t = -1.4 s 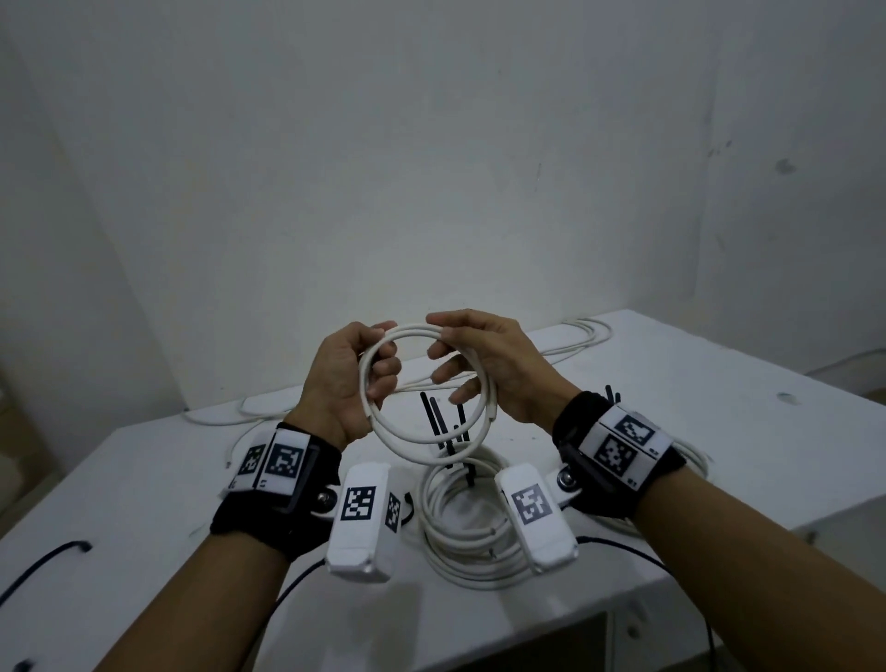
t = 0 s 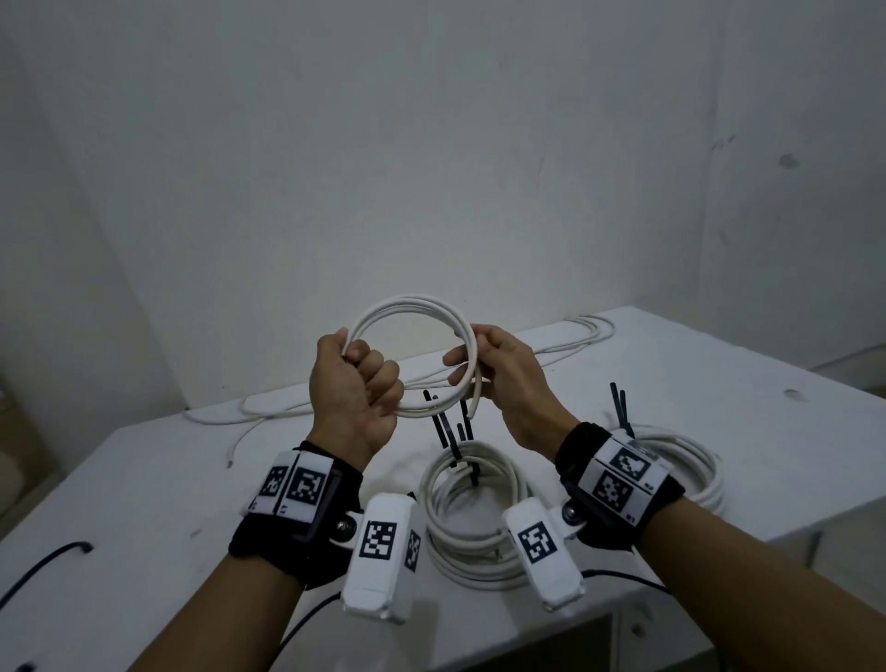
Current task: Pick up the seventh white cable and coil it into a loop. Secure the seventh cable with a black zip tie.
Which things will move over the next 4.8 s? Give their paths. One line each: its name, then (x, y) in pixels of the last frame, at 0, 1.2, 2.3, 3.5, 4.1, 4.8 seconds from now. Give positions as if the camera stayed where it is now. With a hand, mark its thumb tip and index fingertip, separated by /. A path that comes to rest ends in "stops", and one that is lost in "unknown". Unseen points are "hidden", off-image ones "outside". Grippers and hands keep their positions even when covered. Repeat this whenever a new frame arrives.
white cable (seventh): (413, 356) (416, 376) (426, 379) (412, 426) (344, 485) (257, 494)
black zip tie: (389, 517) (389, 517) (389, 517) (389, 517) (389, 517) (352, 512)
left hand: (349, 333)/(354, 358) (353, 339)/(356, 370) (384, 359)/(393, 348) (390, 329)/(401, 377) (341, 397)/(337, 426) (254, 415)/(248, 443)
right hand: (476, 336)/(454, 335) (451, 330)/(438, 343) (460, 320)/(463, 341) (410, 348)/(411, 372) (343, 393)/(349, 409) (381, 524)/(382, 522)

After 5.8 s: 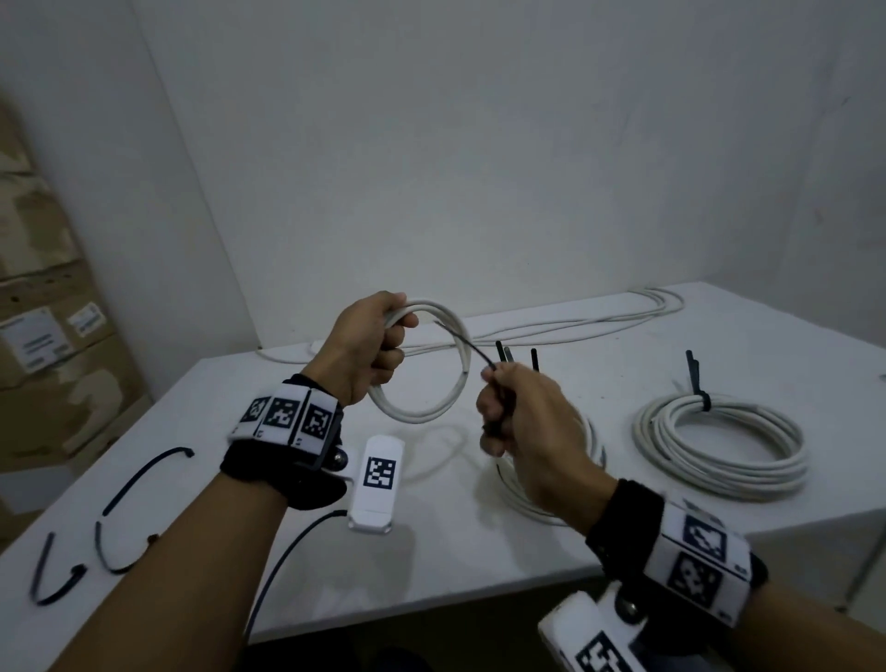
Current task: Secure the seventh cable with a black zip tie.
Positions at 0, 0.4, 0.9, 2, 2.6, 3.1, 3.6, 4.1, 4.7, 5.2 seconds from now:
white cable (seventh): (418, 362) (463, 354) (465, 385) (456, 395) hidden hidden hidden hidden (477, 412) (483, 420)
black zip tie: (478, 352) (470, 348) (452, 315) (448, 324) (479, 328) (479, 341) (479, 352) (482, 356) (483, 359) (468, 347)
left hand: (400, 297)/(412, 321) (441, 291)/(439, 313) (455, 323)/(478, 325) (449, 322)/(465, 313) (459, 321)/(472, 321) (459, 336)/(467, 337) (455, 342)/(464, 333) (462, 347)/(473, 365) (483, 346)/(473, 363) (461, 319)/(475, 335)
right hand: (499, 376)/(482, 379) (494, 389)/(481, 374) (473, 361)/(468, 342) (477, 332)/(470, 347) (507, 318)/(492, 324) (508, 330)/(496, 344) (499, 342)/(495, 357) (496, 340)/(489, 338) (480, 321)/(485, 328) (460, 307)/(477, 317)

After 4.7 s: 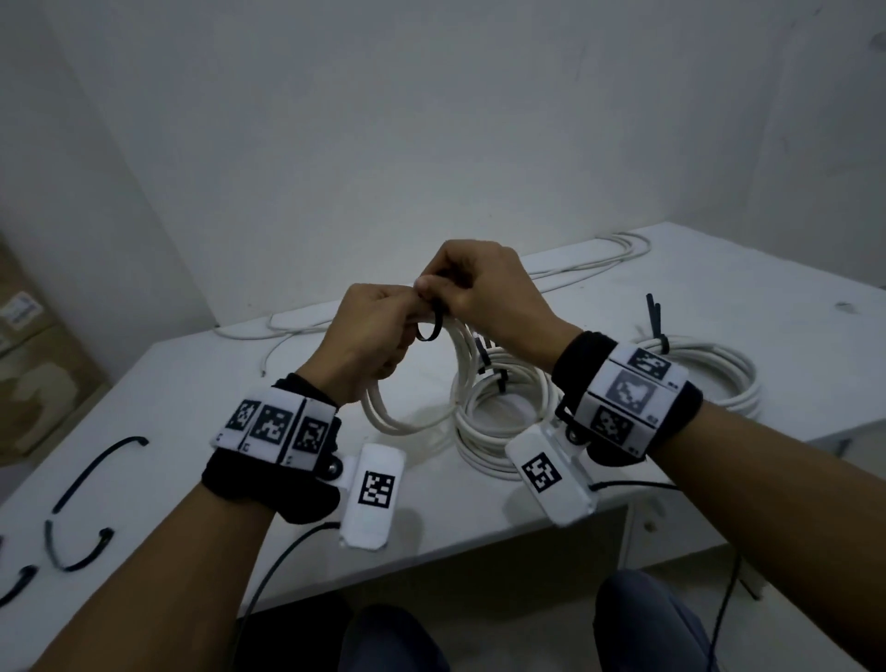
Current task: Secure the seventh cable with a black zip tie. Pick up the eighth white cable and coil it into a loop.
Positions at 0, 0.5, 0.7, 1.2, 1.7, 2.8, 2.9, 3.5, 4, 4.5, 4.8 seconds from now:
white cable (seventh): (419, 377) (427, 384) (424, 392) (430, 378) (452, 377) (683, 358) (690, 363) stops
black zip tie: (431, 320) (414, 309) (416, 316) (427, 267) (449, 262) (647, 293) stops
white cable (eighth): hidden hidden hidden hidden hidden hidden hidden hidden (546, 259) (545, 259) (546, 147)
left hand: (424, 306)/(408, 325) (394, 278)/(414, 295) (405, 294)/(400, 309) (429, 285)/(436, 309) (450, 282)/(467, 306) (631, 351)/(626, 340) (635, 362)/(636, 343) (648, 294)/(628, 299) (547, 231)/(534, 236) (525, 258)/(512, 254) (535, 175)/(523, 192)
right hand: (418, 279)/(425, 286) (394, 265)/(414, 275) (392, 277)/(414, 285) (405, 191)/(430, 210) (427, 190)/(453, 206) (729, 336)/(713, 331) (738, 339)/(719, 332) (700, 292)/(707, 281) (610, 247)/(604, 245) (582, 249)/(587, 250) (560, 148)/(573, 151)

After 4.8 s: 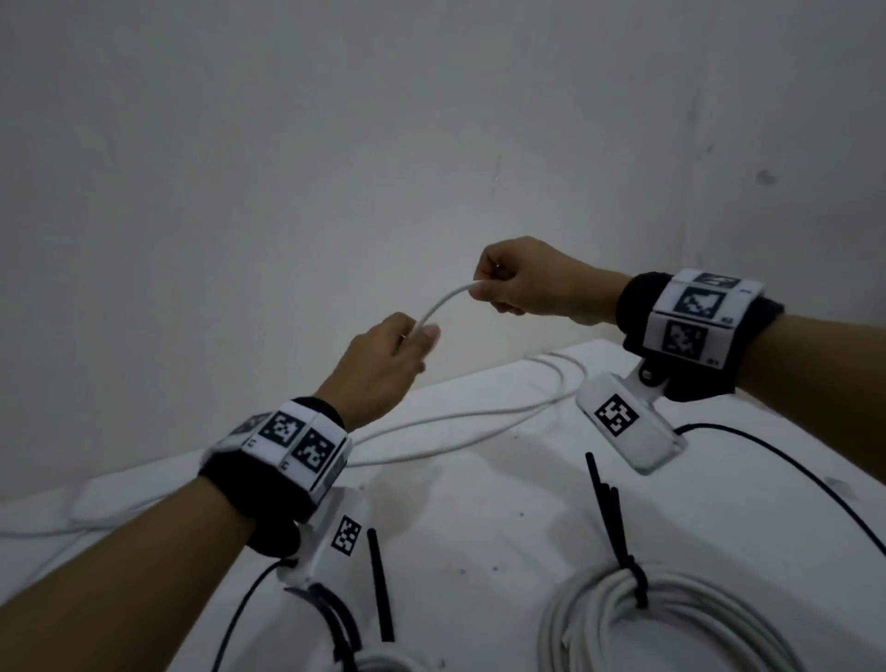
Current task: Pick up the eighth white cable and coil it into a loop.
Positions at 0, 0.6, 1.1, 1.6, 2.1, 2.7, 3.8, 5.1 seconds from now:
white cable (eighth): (440, 301) (286, 248) outside outside outside outside outside outside
left hand: (436, 323)/(423, 339) (171, 242)/(198, 308) outside/(52, 475) (20, 467)/(109, 489) (41, 505)/(107, 456) (8, 453)/(78, 473) outside outside
right hand: (467, 288)/(484, 294) (495, 313)/(502, 359) (39, 651)/(180, 607) (318, 437)/(276, 522) (124, 512)/(142, 494) (109, 436)/(185, 489) outside outside

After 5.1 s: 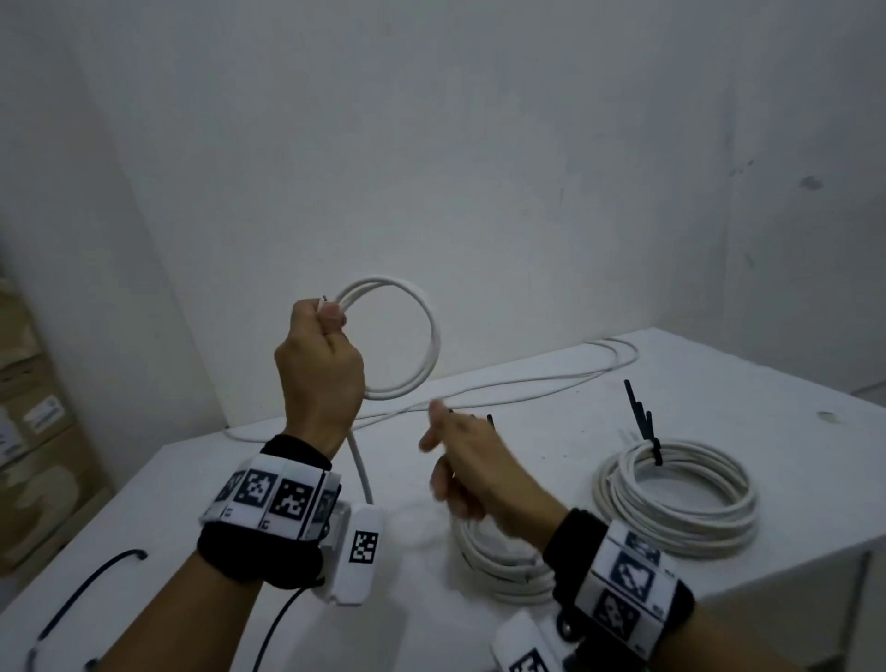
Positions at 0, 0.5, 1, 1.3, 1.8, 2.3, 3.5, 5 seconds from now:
white cable (eighth): (386, 339) (365, 373) (403, 441) (410, 442) (414, 447) (425, 453) (449, 466) (453, 470)
left hand: (323, 299)/(342, 313) (294, 336)/(315, 345) (356, 390)/(361, 406) (371, 388)/(376, 406) (370, 394)/(377, 403) (394, 390)/(386, 396) (435, 406)/(413, 409) (421, 397)/(421, 437)
right hand: (437, 394)/(426, 442) (435, 428)/(432, 425) (451, 365)/(443, 366) (441, 363)/(431, 369) (448, 373)/(439, 407) (432, 383)/(424, 384) (446, 392)/(437, 394) (437, 402)/(453, 417)

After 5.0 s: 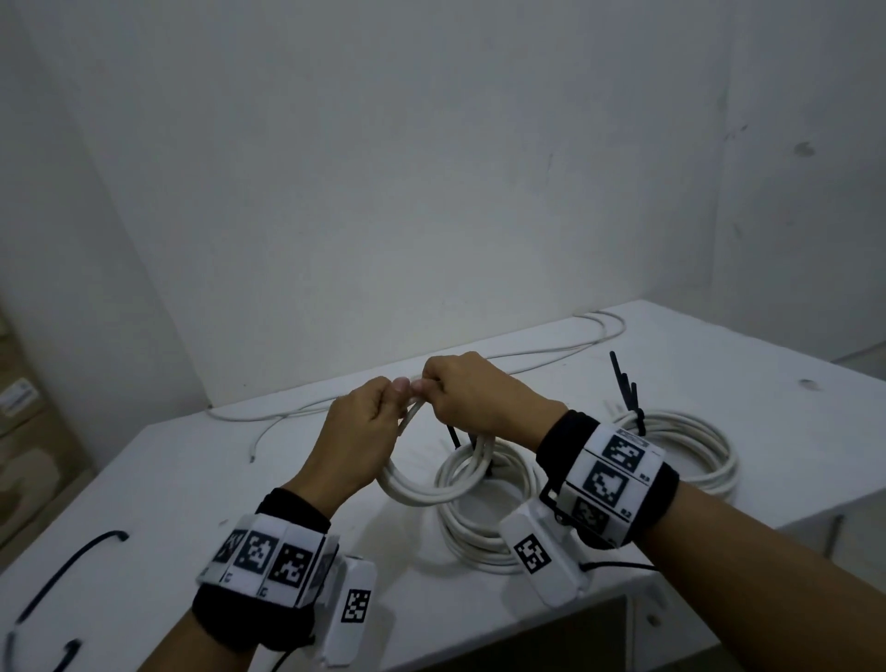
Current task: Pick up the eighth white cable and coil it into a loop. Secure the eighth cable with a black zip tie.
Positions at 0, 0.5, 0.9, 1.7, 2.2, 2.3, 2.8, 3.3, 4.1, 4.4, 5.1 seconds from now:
white cable (eighth): (435, 445) (432, 439) (425, 452) (378, 454) (386, 449) (389, 455) (364, 454) (276, 504) outside outside (309, 494)
black zip tie: (37, 658) (37, 658) (37, 658) (37, 658) (37, 658) (37, 658) (37, 658) (37, 658) (37, 658) (82, 653) (331, 528)
left hand: (400, 372)/(402, 412) (391, 369)/(398, 372) (396, 370)/(392, 381) (347, 409)/(343, 418) (349, 414)/(347, 415) (356, 417)/(354, 420) (329, 415)/(325, 419) (241, 457)/(232, 463) outside outside (279, 434)/(268, 450)
right hand: (417, 376)/(434, 391) (407, 388)/(405, 368) (405, 405)/(393, 374) (366, 415)/(368, 374) (346, 525)/(357, 466) (343, 513)/(353, 467) (374, 373)/(389, 375) (314, 424)/(311, 447) (71, 655)/(54, 655) (114, 631)/(115, 647) (384, 511)/(363, 534)

